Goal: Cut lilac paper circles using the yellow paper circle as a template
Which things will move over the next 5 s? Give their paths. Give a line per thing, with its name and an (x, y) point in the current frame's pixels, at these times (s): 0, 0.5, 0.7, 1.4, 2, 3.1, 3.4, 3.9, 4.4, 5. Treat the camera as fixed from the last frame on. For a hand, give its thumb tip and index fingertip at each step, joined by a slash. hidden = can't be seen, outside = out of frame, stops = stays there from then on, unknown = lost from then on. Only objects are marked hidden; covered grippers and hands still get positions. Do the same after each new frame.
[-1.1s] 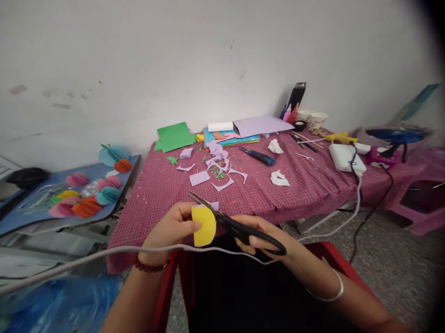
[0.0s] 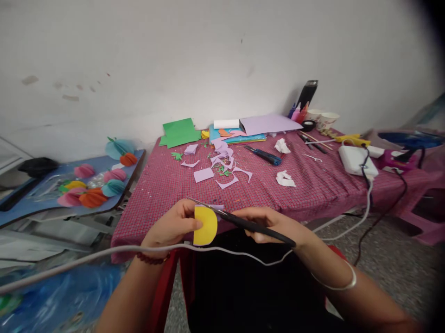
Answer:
black-handled scissors: (236, 220) (232, 218) (233, 218) (240, 197) (245, 183) (267, 198) (268, 198) (273, 202) (267, 196) (275, 196)
yellow paper template: (206, 225) (205, 226) (205, 226) (205, 230) (190, 171) (206, 173) (207, 173) (209, 173) stops
left hand: (207, 227)/(210, 222) (207, 228)/(212, 225) (207, 229)/(212, 225) (206, 234)/(214, 225) (195, 176)/(192, 176) (208, 176)/(208, 177) (209, 176)/(210, 177) (211, 176)/(211, 178) (212, 176)/(212, 175) (213, 174)/(211, 174)

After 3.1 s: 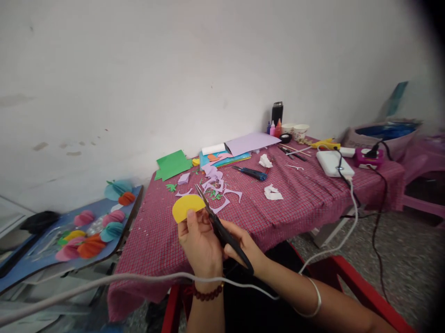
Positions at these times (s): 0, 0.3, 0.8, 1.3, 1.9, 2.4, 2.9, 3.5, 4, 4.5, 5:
black-handled scissors: (221, 228) (221, 228) (223, 232) (224, 226) (225, 227) (224, 226) (225, 226) (225, 227) (226, 226) (226, 226) (238, 195)
right hand: (225, 250)/(211, 221) (225, 250)/(212, 221) (222, 251)/(214, 219) (225, 245)/(216, 219) (230, 249)/(215, 221) (230, 249)/(215, 221) (230, 248)/(215, 220) (230, 247)/(217, 221) (230, 247)/(217, 221) (230, 246)/(218, 222) (241, 204)/(234, 193)

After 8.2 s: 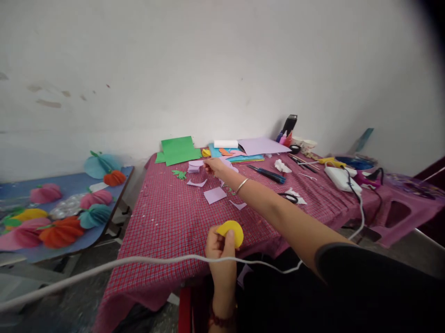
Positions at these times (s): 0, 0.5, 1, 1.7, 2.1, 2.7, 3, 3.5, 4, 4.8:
yellow paper template: (231, 232) (222, 230) (224, 226) (258, 206) (265, 203) (267, 203) (272, 189) (251, 184) (256, 199) (251, 209)
folded lilac paper rectangle: (215, 194) (215, 194) (215, 194) (215, 194) (215, 192) (213, 192) (222, 186) (241, 194) (250, 207) (246, 203)
left hand: (229, 230)/(228, 230) (221, 228)/(219, 226) (220, 229)/(223, 230) (227, 196)/(224, 193) (213, 198)/(213, 196) (208, 194)/(210, 195) (217, 182)/(221, 178) (244, 197)/(243, 193) (244, 214)/(241, 216) (248, 209)/(244, 216)

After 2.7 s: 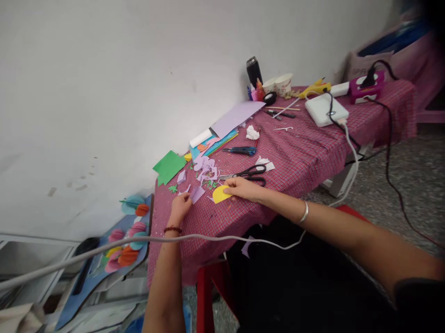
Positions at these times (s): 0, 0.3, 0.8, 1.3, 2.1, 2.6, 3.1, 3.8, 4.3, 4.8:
yellow paper template: (221, 193) (218, 181) (204, 184) (215, 192) (217, 201) (218, 201) (218, 202) (218, 202) (218, 197) (219, 199)
folded lilac paper rectangle: (197, 194) (192, 191) (208, 191) (220, 197) (216, 196) (216, 196) (216, 196) (215, 196) (217, 192) (218, 193)
left hand: (190, 199)/(194, 198) (181, 194)/(186, 187) (203, 196)/(207, 190) (215, 206)/(214, 209) stops
right hand: (223, 193)/(226, 193) (219, 181)/(220, 181) (207, 184)/(211, 184) (218, 189)/(220, 191) (219, 196)/(222, 198) (220, 197)/(222, 199) (219, 197)/(222, 200) (220, 197)/(222, 200) (218, 187)/(218, 185) (219, 187)/(222, 188)

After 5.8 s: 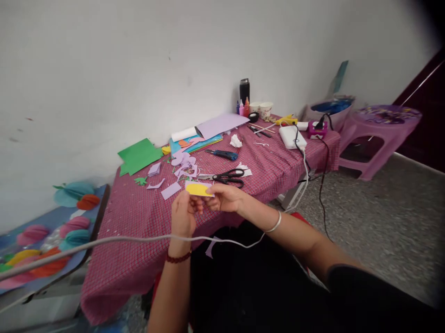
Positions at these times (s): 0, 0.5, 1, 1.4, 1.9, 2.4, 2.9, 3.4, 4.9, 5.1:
black-handled scissors: (224, 177) (224, 177) (218, 179) (224, 178) (209, 186) (190, 218) (191, 217) (192, 217) (198, 217) (200, 218)
yellow paper template: (199, 191) (192, 203) (172, 218) (150, 230) (112, 228) (144, 210) (152, 206) stops
folded lilac paper rectangle: (199, 186) (194, 198) (171, 212) (149, 224) (106, 222) (140, 203) (147, 200) (148, 200) (154, 196) (153, 196)
left hand: (187, 189)/(195, 197) (201, 202)/(194, 199) (176, 217)/(173, 217) (152, 230)/(152, 231) (113, 228)/(107, 232) (148, 207)/(143, 209) (154, 204)/(153, 206) (158, 203)/(155, 206) (160, 200)/(156, 202) (159, 200)/(155, 201)
right hand: (205, 194)/(205, 194) (202, 208)/(197, 206) (214, 188)/(210, 184) (231, 183)/(224, 177) (211, 208)/(195, 183) (191, 243)/(180, 213) (187, 239)/(182, 212) (188, 237)/(183, 213) (198, 238)/(190, 218) (199, 236)/(191, 216)

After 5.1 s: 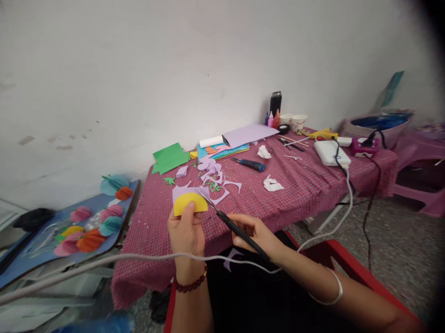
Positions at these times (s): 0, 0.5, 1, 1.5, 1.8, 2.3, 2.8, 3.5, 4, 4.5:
yellow paper template: (190, 203) (200, 208) (201, 208) (200, 207) (199, 206) (203, 209) (201, 208) (192, 210) (191, 217) (197, 217)
folded lilac paper rectangle: (191, 196) (201, 201) (202, 200) (201, 199) (201, 198) (206, 202) (204, 200) (196, 202) (196, 210) (201, 208)
left hand: (196, 200)/(191, 201) (205, 205)/(201, 206) (205, 206)/(201, 205) (205, 205)/(201, 204) (206, 204)/(201, 203) (208, 208)/(204, 206) (207, 208)/(204, 205) (198, 211)/(198, 207) (196, 220)/(196, 216) (203, 216)/(201, 212)

